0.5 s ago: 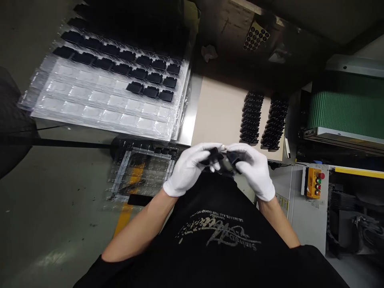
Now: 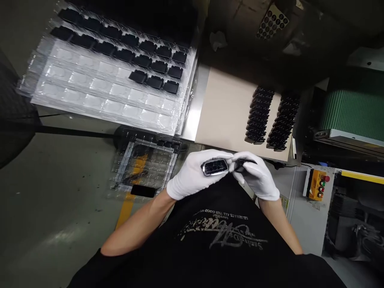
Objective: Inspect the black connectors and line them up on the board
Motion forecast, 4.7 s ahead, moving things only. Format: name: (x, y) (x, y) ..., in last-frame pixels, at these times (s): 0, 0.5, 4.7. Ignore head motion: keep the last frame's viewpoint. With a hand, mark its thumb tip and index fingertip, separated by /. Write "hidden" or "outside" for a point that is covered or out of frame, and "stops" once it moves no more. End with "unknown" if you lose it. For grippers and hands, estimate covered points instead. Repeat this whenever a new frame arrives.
glossy black connector: (239, 166) (221, 191) hidden
left hand: (229, 172)/(233, 158) (217, 167)/(231, 159) (240, 107)/(235, 114)
right hand: (242, 164)/(232, 161) (213, 194)/(203, 178) (287, 155)/(281, 158)

